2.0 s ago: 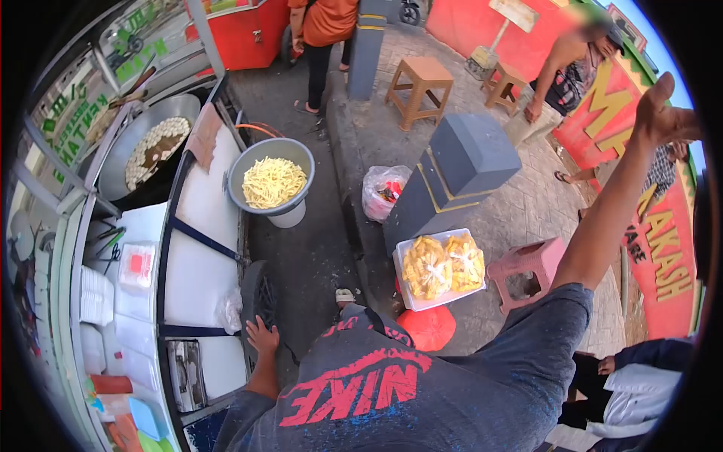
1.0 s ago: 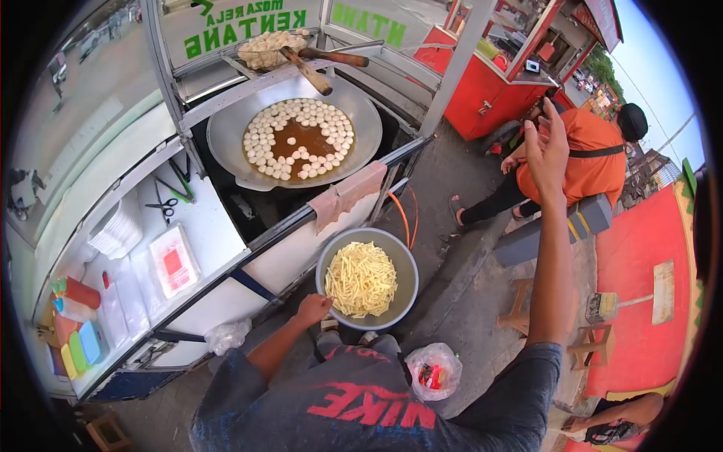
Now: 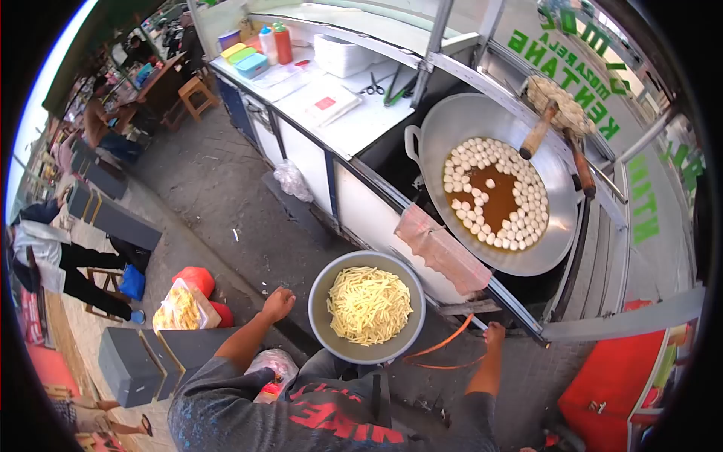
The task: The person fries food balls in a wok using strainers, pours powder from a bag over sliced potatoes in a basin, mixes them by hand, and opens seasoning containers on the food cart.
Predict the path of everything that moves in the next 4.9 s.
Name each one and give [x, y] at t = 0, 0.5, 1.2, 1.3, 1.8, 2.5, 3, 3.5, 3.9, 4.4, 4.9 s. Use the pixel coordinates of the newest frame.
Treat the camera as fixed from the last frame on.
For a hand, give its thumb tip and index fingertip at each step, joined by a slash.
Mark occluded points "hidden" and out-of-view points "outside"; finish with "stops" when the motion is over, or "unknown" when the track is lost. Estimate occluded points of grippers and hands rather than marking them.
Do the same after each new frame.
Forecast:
wire strainer with light wooden handle: [551, 110] [551, 110] [551, 110] [551, 110] [551, 110] [570, 110] [593, 108] [526, 242] [486, 218] [465, 214] [500, 208]
wire strainer with dark wooden handle: [568, 134] [568, 134] [568, 134] [568, 134] [568, 134] [588, 135] [615, 141] [546, 286] [528, 260] [520, 238] [545, 235]
batch of white food balls: [561, 105] [561, 105] [561, 105] [561, 105] [561, 105] [566, 104] [584, 88] [536, 196] [499, 195] [489, 203] [498, 187]
left hand: [292, 300]/[289, 301] [298, 387]/[294, 390] [305, 386]/[301, 389] [304, 384]/[301, 387] [403, 236]/[404, 225] [565, 162]/[559, 166] [580, 200]/[573, 199] [462, 366]/[457, 359] [459, 290]/[448, 297] [460, 231]/[460, 233] [475, 240]/[468, 230]
right hand: [490, 323]/[487, 323] [484, 302]/[484, 305] [483, 297]/[485, 298] [483, 296]/[485, 298] [490, 342]/[484, 338] [585, 168]/[585, 168] [609, 212]/[610, 202] [524, 374]/[536, 343] [523, 309]/[523, 298] [528, 283]/[533, 269] [537, 303]/[553, 279]

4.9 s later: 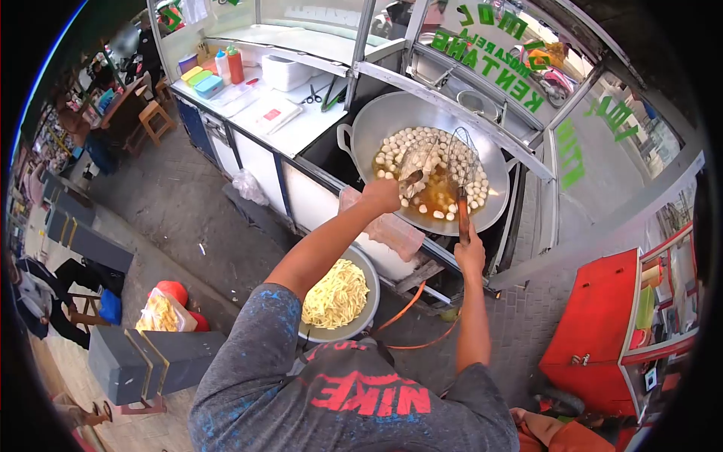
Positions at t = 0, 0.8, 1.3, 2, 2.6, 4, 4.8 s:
wire strainer with light wooden handle: [417, 175] [403, 179] [401, 175] [391, 160] [396, 164] [376, 160] [385, 167]
wire strainer with dark wooden handle: [462, 191] [443, 188] [452, 178] [493, 183] [432, 177] [459, 196] [424, 176]
left hand: [395, 200]/[389, 194] [358, 221]/[359, 209] [367, 215]/[366, 212] [355, 197]/[351, 188] [370, 194]/[363, 189] [349, 206]/[342, 195] [350, 209]/[345, 197]
right hand: [465, 248]/[477, 226] [451, 217]/[449, 212] [463, 199]/[458, 195] [507, 217]/[504, 197] [421, 197]/[424, 193] [454, 224]/[459, 212] [427, 222]/[432, 202]

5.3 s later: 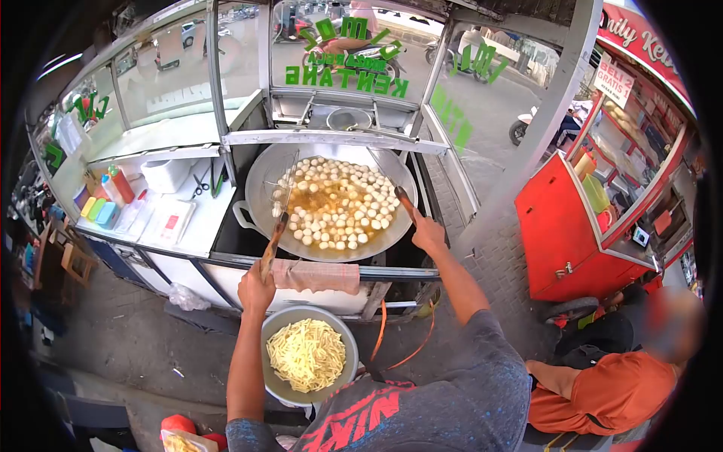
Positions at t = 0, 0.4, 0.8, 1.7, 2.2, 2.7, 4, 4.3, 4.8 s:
wire strainer with light wooden handle: [285, 217] [288, 215] [292, 219] [288, 221] [293, 224] [285, 236] [282, 227] [288, 229] [302, 236]
wire strainer with dark wooden handle: [399, 191] [342, 206] [326, 207] [405, 199] [320, 204] [332, 216] [317, 211] [336, 220] [367, 222]
left hand: [270, 275]/[261, 262] [276, 264]/[266, 253] [274, 272]/[266, 260] [277, 278]/[265, 266] [288, 274]/[280, 268] [277, 290]/[268, 281] [277, 284]/[266, 273] [280, 289]/[270, 278] [293, 304]/[281, 292]
right hand: [418, 235]/[418, 211] [339, 234]/[342, 227] [336, 242]/[334, 234] [416, 238]/[417, 218] [323, 228]/[324, 223] [359, 258]/[356, 233] [339, 249]/[334, 228] [377, 265]/[367, 238] [393, 281]/[394, 251]

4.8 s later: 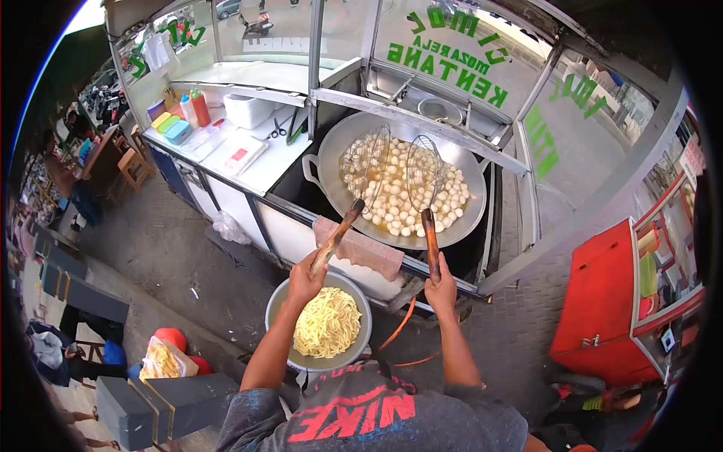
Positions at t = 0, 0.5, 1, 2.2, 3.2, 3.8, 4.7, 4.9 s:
wire strainer with light wooden handle: [359, 205] [366, 210] [374, 205] [357, 208] [358, 206] [360, 209] stops
wire strainer with dark wooden handle: [427, 214] [422, 220] [432, 215] [448, 207] [451, 212] [449, 220] [459, 216] [461, 213]
left hand: [326, 265]/[319, 251] [331, 275]/[325, 259] [344, 269]/[336, 255] [323, 278]/[320, 263] stops
right hand: [431, 281]/[443, 252] [453, 278]/[452, 251] [463, 279]/[463, 248] [493, 267]/[484, 235] [493, 272]/[486, 241] [497, 274]/[489, 243] [505, 274]/[499, 243] [508, 273]/[501, 243]

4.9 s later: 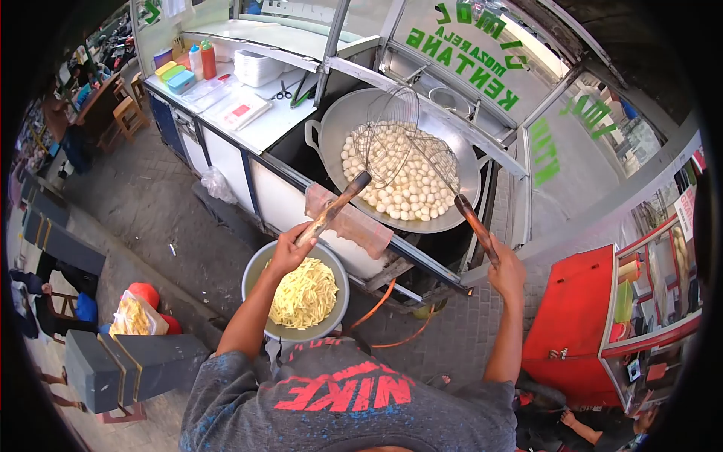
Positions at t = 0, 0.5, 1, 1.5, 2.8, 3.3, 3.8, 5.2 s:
wire strainer with light wooden handle: [365, 177] [364, 179] [362, 180] [344, 173] [426, 82] [424, 88] stops
wire strainer with dark wooden handle: [460, 200] [459, 201] [463, 199] [464, 209] [469, 192] [404, 174] [381, 160] [378, 155]
left hand: [316, 239]/[315, 224] [316, 242]/[316, 228] [311, 243]/[312, 228] [306, 240]/[312, 232] [397, 110]/[402, 117] [371, 110]/[369, 117] [240, 304]/[240, 300] [247, 355]/[247, 353]
right hand: [496, 267]/[494, 236] [497, 267]/[493, 237] [503, 264]/[498, 234] [499, 279]/[500, 246] [467, 237]/[476, 215] [397, 200]/[399, 195] [385, 204]/[390, 186] [380, 191]/[381, 181]

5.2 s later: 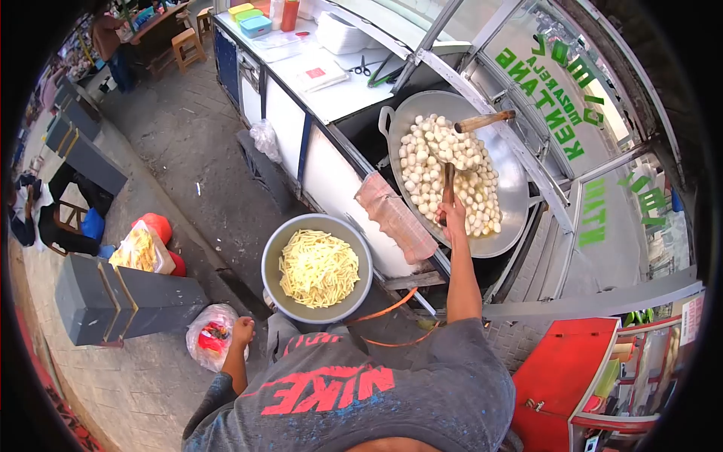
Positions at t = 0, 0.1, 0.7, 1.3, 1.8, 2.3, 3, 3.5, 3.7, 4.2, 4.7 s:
wire strainer with dark wooden handle: [450, 167] [452, 176] [514, 220] [448, 162] [453, 194] [504, 221] [452, 178] [494, 226] [516, 231] [445, 164] [455, 197]
left hand: [252, 322]/[251, 319] [256, 313]/[255, 310] [259, 318]/[259, 316] [251, 328]/[251, 328] [267, 307]/[266, 306] [251, 340]/[253, 342] [253, 320]/[253, 319] [264, 310]/[264, 308] [258, 325]/[259, 325] [256, 337]/[256, 338] [266, 311]/[265, 308]
right hand: [441, 203]/[444, 193] [440, 220]/[448, 206] [510, 268]/[523, 244] [440, 189]/[442, 185] [452, 259]/[468, 235] [497, 258]/[508, 241] [440, 221]/[449, 203] [494, 285]/[506, 259] [511, 272]/[522, 249] [434, 189]/[438, 184] [451, 260]/[465, 236]

